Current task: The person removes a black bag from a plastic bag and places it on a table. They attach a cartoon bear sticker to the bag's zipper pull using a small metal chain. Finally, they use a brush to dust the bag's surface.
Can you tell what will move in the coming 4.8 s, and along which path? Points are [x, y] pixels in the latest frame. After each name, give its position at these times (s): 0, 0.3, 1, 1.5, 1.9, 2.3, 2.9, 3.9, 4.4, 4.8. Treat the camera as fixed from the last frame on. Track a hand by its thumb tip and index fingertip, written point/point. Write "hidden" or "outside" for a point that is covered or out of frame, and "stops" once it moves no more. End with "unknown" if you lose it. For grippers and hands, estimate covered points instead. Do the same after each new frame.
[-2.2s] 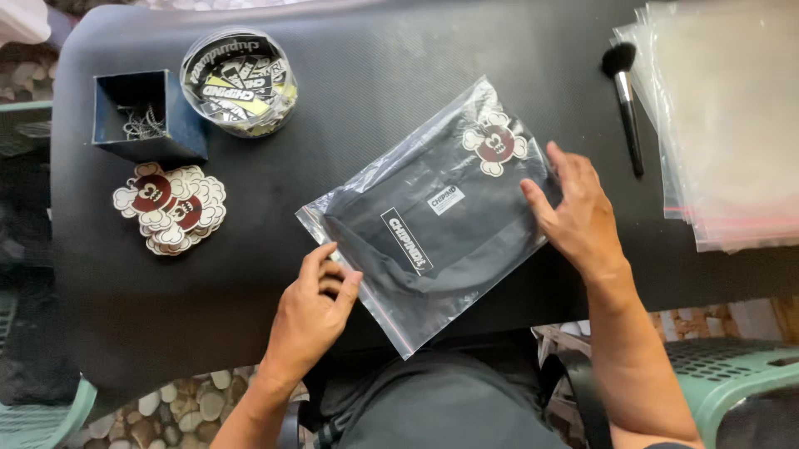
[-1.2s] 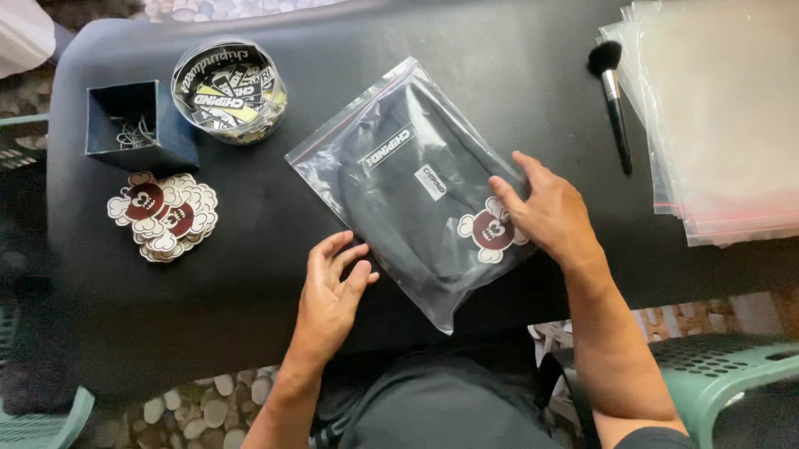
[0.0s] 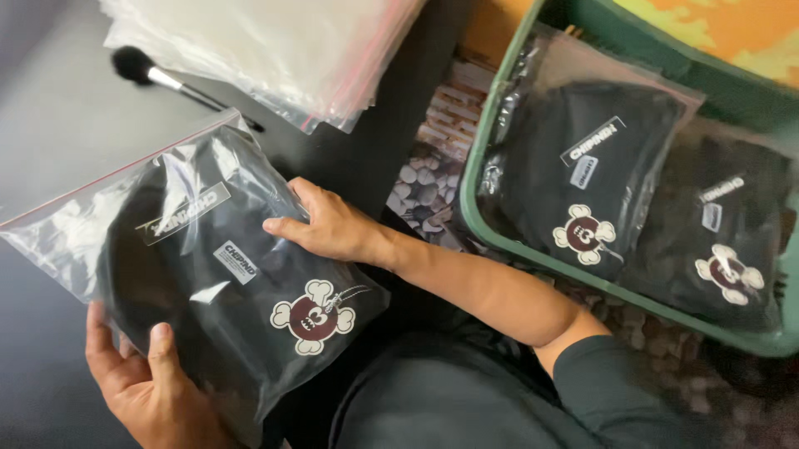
black bag in clear plastic packaging: [212, 274] [319, 219] [620, 144] [598, 151] [584, 152] [564, 154] hidden hidden hidden hidden
left hand: [161, 328]/[93, 307] [255, 269]/[212, 233] [539, 115]/[543, 75] [569, 220]/[558, 207] [571, 245]/[558, 227] [372, 297]/[366, 284] outside outside outside outside
right hand: [268, 223]/[281, 210] [381, 190]/[391, 174] [698, 150]/[701, 150] [614, 138]/[662, 69] [575, 158]/[594, 100] [528, 90]/[516, 86] [143, 379]/[88, 362] outside outside outside

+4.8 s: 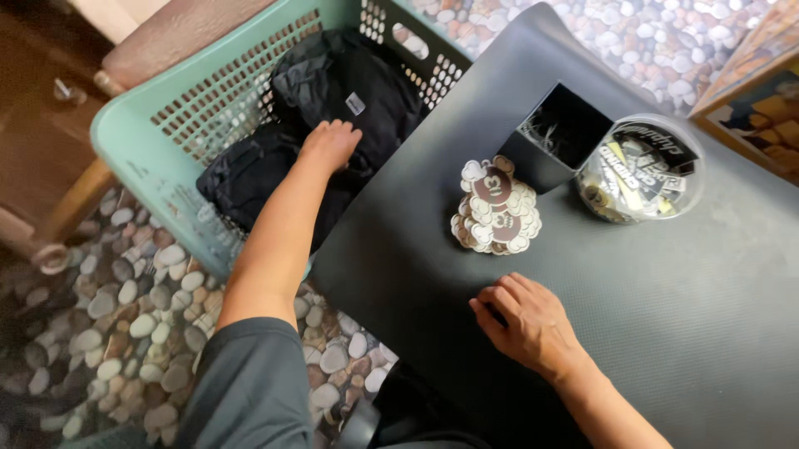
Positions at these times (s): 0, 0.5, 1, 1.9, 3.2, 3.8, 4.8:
black zippered bag with white label: [346, 94] [356, 98] [310, 73] outside outside outside outside
left hand: [343, 163]/[354, 141] [325, 92]/[329, 86] [265, 17]/[256, 22] outside [658, 384]/[677, 351] [662, 384]/[680, 355] [665, 386]/[692, 358]
right hand: [472, 302]/[484, 302] [474, 302]/[484, 303] [470, 303]/[482, 304] outside outside outside outside

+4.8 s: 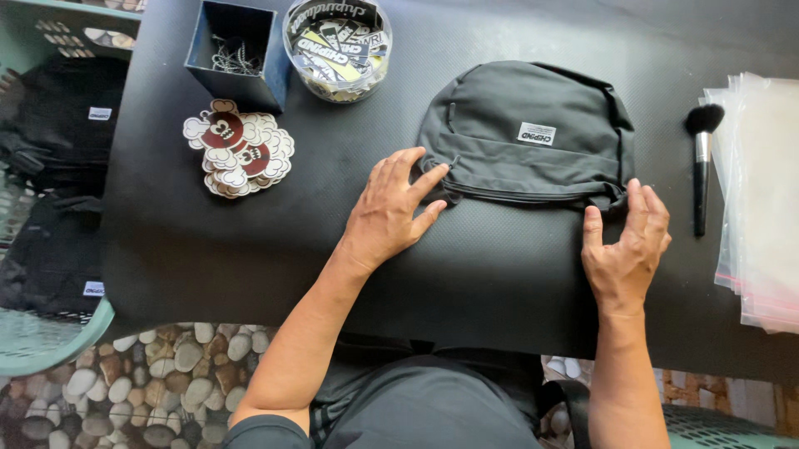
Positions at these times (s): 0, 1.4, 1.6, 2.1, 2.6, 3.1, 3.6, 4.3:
thin tag fastener string: hidden hidden hidden [240, 37] [241, 26] [206, 5] [197, 44] hidden
left hand: [443, 202]/[442, 168] [433, 191]/[421, 170] [431, 187]/[417, 179] [427, 183]/[420, 190] [440, 191]/[433, 166] [443, 188]/[438, 165] [440, 194]/[427, 186] [464, 188]/[456, 164]
right hand: [592, 210]/[635, 183] [256, 26]/[241, 30] [269, 19]/[272, 40] [270, 17]/[277, 43] outside outside [223, 58]/[194, 50] [218, 165]/[257, 128]

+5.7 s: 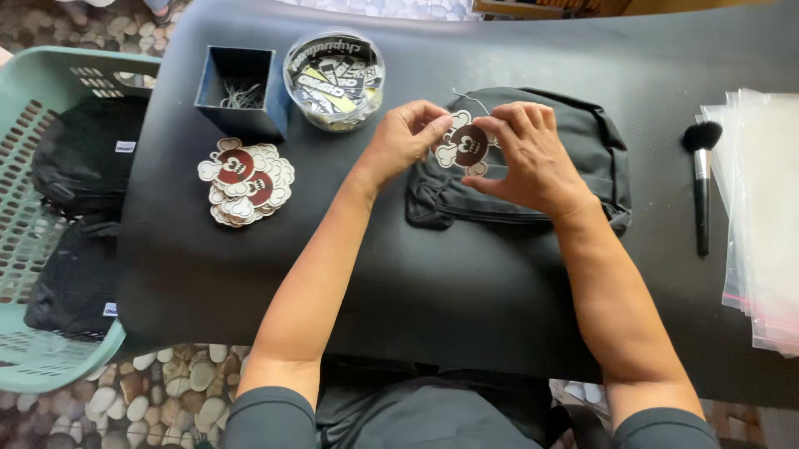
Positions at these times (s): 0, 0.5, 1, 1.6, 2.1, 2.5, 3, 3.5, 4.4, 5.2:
brown and white cartoon bear tag: [468, 145] [460, 129] [463, 125] [463, 126] [461, 126] [461, 126] [462, 128] [464, 131] stops
thin tag fastener string: [472, 102] [499, 120] [480, 121] [473, 126] [475, 126] [474, 133] [467, 139] [465, 143] [458, 149] [457, 149]
left hand: [449, 120]/[450, 118] [434, 118]/[431, 122] [435, 123]/[430, 121] [437, 124]/[431, 122] [437, 123]/[433, 124] [442, 124]/[436, 123] [443, 125]/[439, 123] [446, 131]/[441, 128] [448, 135]/[444, 133] [449, 137]/[447, 135]
right hand: [469, 183]/[476, 123] [520, 118]/[505, 103] [487, 127]/[476, 123] [481, 130]/[479, 127] [483, 134]/[483, 128] [482, 136]/[476, 132] [470, 143]/[468, 138] [465, 144]/[465, 143] stops

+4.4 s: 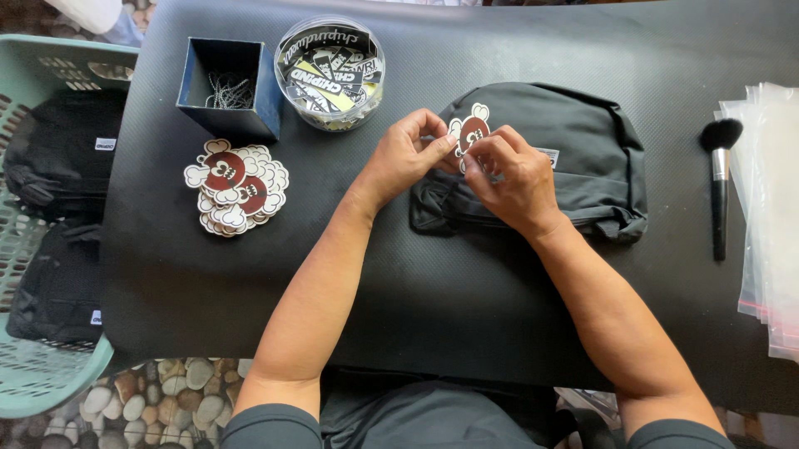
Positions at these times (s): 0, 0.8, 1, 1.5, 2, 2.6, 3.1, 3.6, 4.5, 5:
brown and white cartoon bear tag: [473, 136] [475, 137] [474, 137] [480, 139] [480, 141] [479, 137] [477, 140] [481, 164] [465, 170] [462, 170]
thin tag fastener string: [466, 155] [464, 155] [463, 155] [464, 156] [463, 159] [464, 157] [470, 161] [464, 185] [451, 193] [453, 192]
left hand: [453, 138]/[449, 135] [455, 140]/[452, 138] [455, 142]/[453, 136] [456, 150]/[460, 142] [460, 163]/[466, 148] [457, 159]/[462, 144] [456, 169]/[460, 167] [445, 193]/[450, 191] [446, 206]/[440, 189] [450, 205]/[439, 200]
right hand: [466, 153]/[471, 155] [468, 153]/[472, 154] [468, 154]/[472, 156] [470, 157]/[475, 159] [466, 158]/[474, 159] [464, 168]/[469, 148] [486, 160]/[483, 159] [485, 185]/[486, 189] [465, 186]/[464, 191] [465, 190]/[458, 189]

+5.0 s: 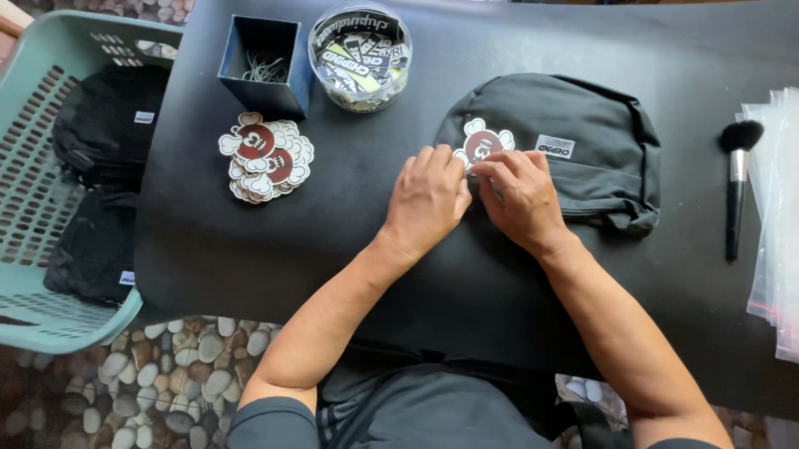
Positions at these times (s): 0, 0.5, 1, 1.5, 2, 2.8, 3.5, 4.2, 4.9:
thin tag fastener string: [469, 173] [455, 175] [452, 175] [451, 175] [455, 179] [450, 180] stops
left hand: [465, 186]/[455, 180] [448, 167]/[445, 171] [443, 167]/[442, 172] [445, 170]/[444, 173] [451, 180]/[450, 180] [436, 178]/[437, 178] [439, 181]/[439, 180] [442, 186]/[443, 183] [444, 188]/[445, 185]
right hand: [480, 172]/[474, 170] [457, 185]/[468, 171] [464, 178]/[459, 175] [445, 186]/[457, 175] [451, 185]/[462, 180] [462, 177]/[462, 171] [463, 179]/[464, 182] [457, 184]/[467, 187] [455, 185]/[464, 188]

